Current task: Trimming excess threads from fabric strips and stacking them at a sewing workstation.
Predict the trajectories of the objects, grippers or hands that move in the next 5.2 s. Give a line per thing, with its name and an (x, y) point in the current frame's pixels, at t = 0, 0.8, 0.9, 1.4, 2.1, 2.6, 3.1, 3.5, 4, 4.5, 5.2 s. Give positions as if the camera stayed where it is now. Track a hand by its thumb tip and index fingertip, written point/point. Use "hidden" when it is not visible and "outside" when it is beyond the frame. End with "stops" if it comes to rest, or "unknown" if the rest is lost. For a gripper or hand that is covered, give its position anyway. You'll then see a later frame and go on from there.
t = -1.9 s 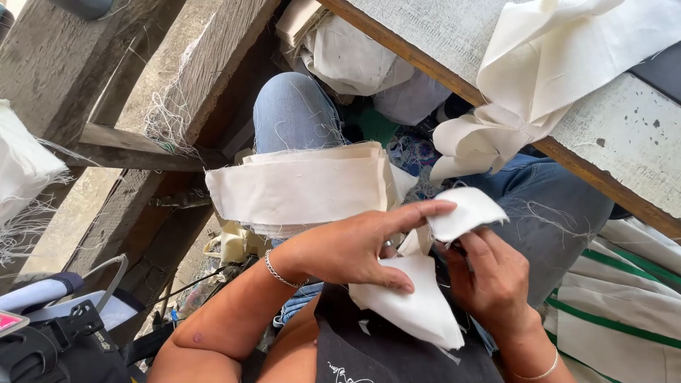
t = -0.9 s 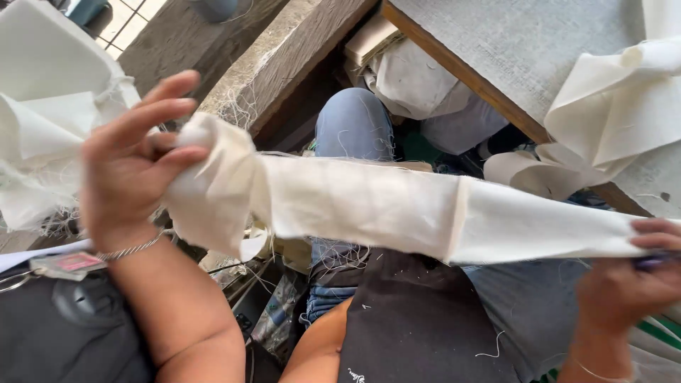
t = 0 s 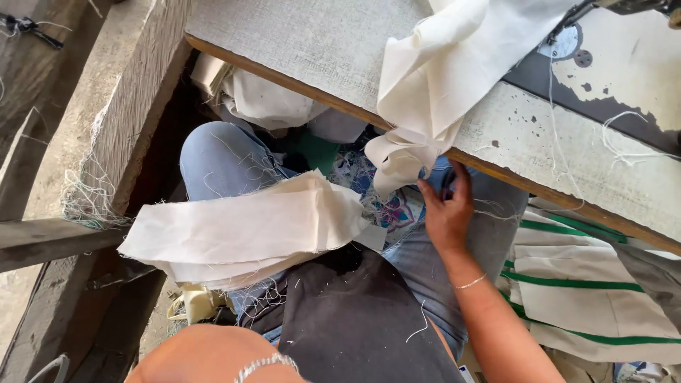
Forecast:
dark thread snips: (448, 189) (470, 259) (468, 268) (394, 280) (335, 303) (345, 304) (347, 301) (383, 291) (518, 227) (460, 208) (390, 186)
white fabric strip: (402, 157) (374, 247) (360, 295) (341, 303) (303, 323) (333, 282) (339, 278) (342, 273) (400, 225) (320, 279) (214, 265)
white fabric strip: hidden hidden hidden (404, 216) (319, 266) (297, 219) stops
right hand: (423, 180)/(450, 167) (446, 257)/(452, 228) (441, 264)/(449, 246) (398, 280)/(398, 278) (345, 299)/(347, 297) (350, 305)/(351, 295) (366, 291)/(354, 289) (373, 297)/(376, 272) (522, 190)/(517, 211) (523, 245)/(514, 206) (380, 184)/(383, 186)

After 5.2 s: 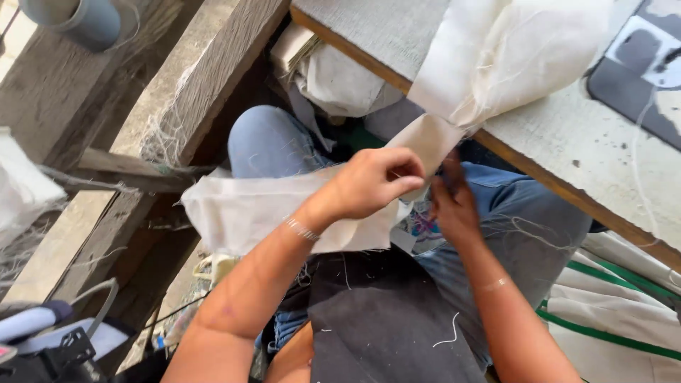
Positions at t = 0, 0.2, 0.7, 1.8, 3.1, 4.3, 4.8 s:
dark thread snips: (447, 183) (436, 209) (409, 272) (460, 244) (471, 253) (609, 267) hidden
white fabric strip: (426, 144) (450, 165) (446, 157) (407, 266) (399, 226) (468, 216) (540, 312)
left hand: (414, 179)/(412, 172) (426, 171)/(427, 138) (480, 175)/(445, 152) (391, 311)/(399, 318) (399, 241)/(405, 209) (315, 177)/(301, 161) (444, 286)/(483, 257)
right hand: (437, 180)/(439, 182) (468, 198)/(469, 196) (410, 274)/(393, 257) (474, 246)/(472, 241) (466, 254)/(475, 237) (570, 238)/(604, 246) (588, 358)/(577, 352)

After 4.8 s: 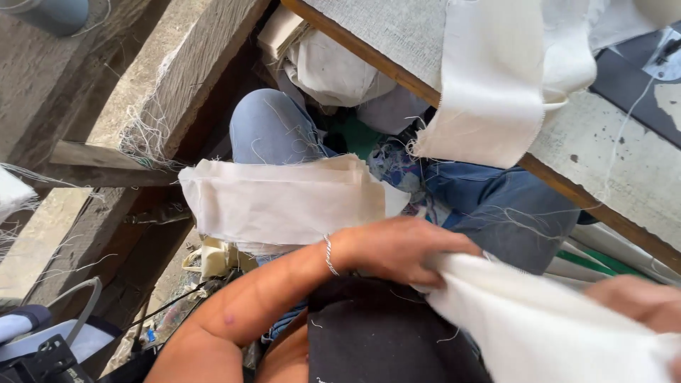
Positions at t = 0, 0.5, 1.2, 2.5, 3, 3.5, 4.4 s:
dark thread snips: hidden hidden (486, 228) (431, 289) (489, 244) (463, 227) (439, 238)
white fabric strip: (543, 319) (424, 264) (285, 211) stops
white fabric strip: (490, 96) (490, 96) (490, 96) (491, 205) (459, 235) (457, 226) (408, 279)
left hand: (441, 287)/(482, 257) (223, 250)/(233, 213) (447, 184)/(412, 121) (475, 218)/(475, 187) (426, 229)/(427, 233) (428, 236)/(422, 238) (381, 337)/(358, 327)
right hand: (590, 364)/(576, 355) (606, 245)/(604, 242) (463, 211)/(474, 205) (422, 287)/(434, 254) (475, 242)/(485, 219) (471, 226)/(464, 222) (449, 243)/(440, 228)

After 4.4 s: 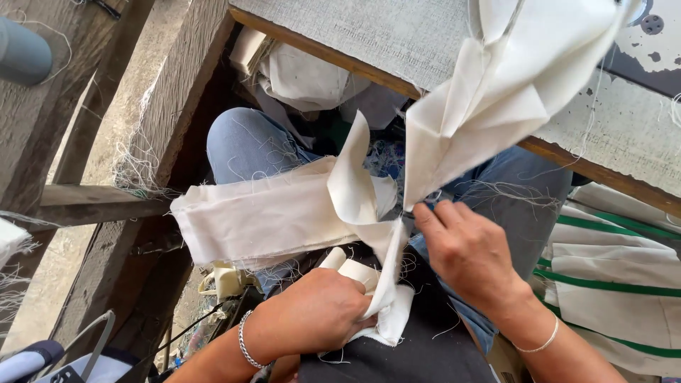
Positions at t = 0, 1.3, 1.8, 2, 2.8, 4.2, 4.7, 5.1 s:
dark thread snips: (417, 214) (372, 228) hidden hidden hidden (439, 220) (410, 257) (409, 245)
white fabric strip: (381, 255) (338, 357) (388, 212) (400, 192) (287, 217) (242, 217) stops
white fabric strip: (463, 128) (463, 128) (463, 128) (463, 128) (463, 128) (391, 259) (317, 285) (391, 233)
left hand: (375, 321)/(353, 315) outside (196, 266)/(217, 225) (257, 322)/(290, 259) (149, 217)/(130, 204) (378, 295)/(374, 306) outside (409, 250)/(419, 187)
right hand: (428, 217)/(416, 204) (366, 249)/(335, 257) unknown

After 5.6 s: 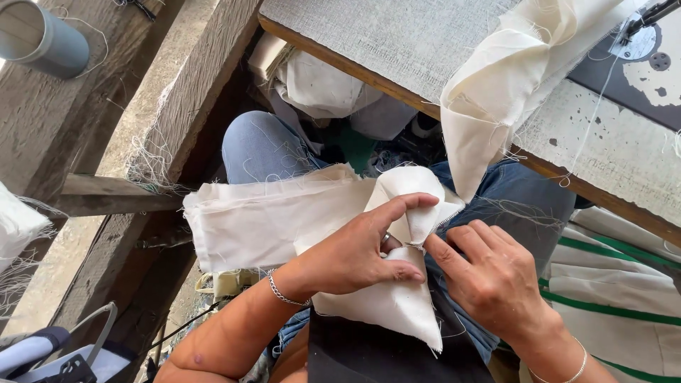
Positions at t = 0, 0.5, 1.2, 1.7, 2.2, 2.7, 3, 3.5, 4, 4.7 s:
dark thread snips: (419, 246) (463, 311) (589, 240) (418, 203) (484, 265) (496, 268) (460, 260) (401, 258) (391, 252) (384, 248)
white fabric strip: (399, 250) (395, 216) (324, 250) (290, 231) (280, 219) stops
white fabric strip: (484, 112) (484, 112) (484, 112) (484, 112) (494, 85) (405, 265) (367, 318) (350, 313) (344, 305) (360, 282)
left hand: (422, 279)/(437, 202) (424, 243)/(398, 154) (94, 243)/(68, 268) (187, 225)/(165, 201) (501, 185)/(516, 108) (355, 314)/(348, 298) outside/(298, 357) (328, 354)/(308, 352) (328, 345)/(310, 342) (369, 263)/(388, 218)
right hand: (440, 245)/(430, 240) (439, 344)/(437, 269) (546, 226)/(551, 178) (413, 198)/(405, 176) (466, 246)/(467, 249) (471, 274)/(481, 239) (446, 261)/(461, 254) (410, 257)/(409, 252) (398, 252)/(400, 248) (389, 246)/(393, 239)

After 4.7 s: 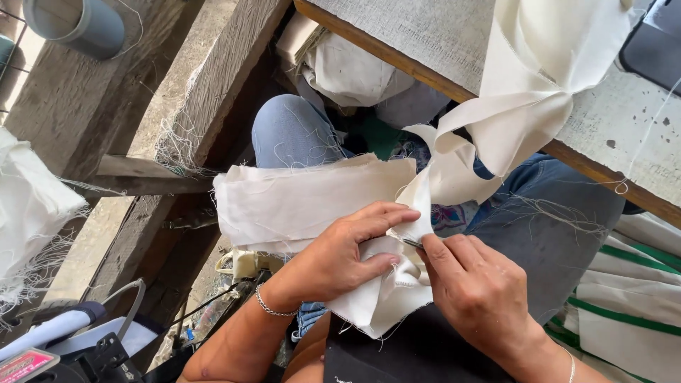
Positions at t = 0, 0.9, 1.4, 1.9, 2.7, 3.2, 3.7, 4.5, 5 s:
dark thread snips: (413, 245) hidden hidden hidden hidden (470, 275) (421, 274) (417, 266) (457, 255)
white fabric strip: (388, 279) (497, 231) (591, 333) (354, 223) (300, 206) stops
white fabric strip: (468, 149) (468, 149) (468, 149) (468, 149) (515, 127) (439, 268) (419, 262) (352, 282) (373, 290)
white fabric strip: hidden hidden hidden hidden hidden (487, 133) (480, 129) (451, 151) (455, 145)
left hand: (397, 259)/(420, 214) (334, 202)/(330, 182) (438, 326)/(474, 281) (185, 216)/(172, 184) (506, 172)/(489, 167) (419, 292)/(438, 240) (412, 298)/(432, 237) (336, 315)/(351, 309) (352, 328)/(370, 325)
right hand: (419, 243)/(423, 236) (646, 228)/(658, 210) unknown

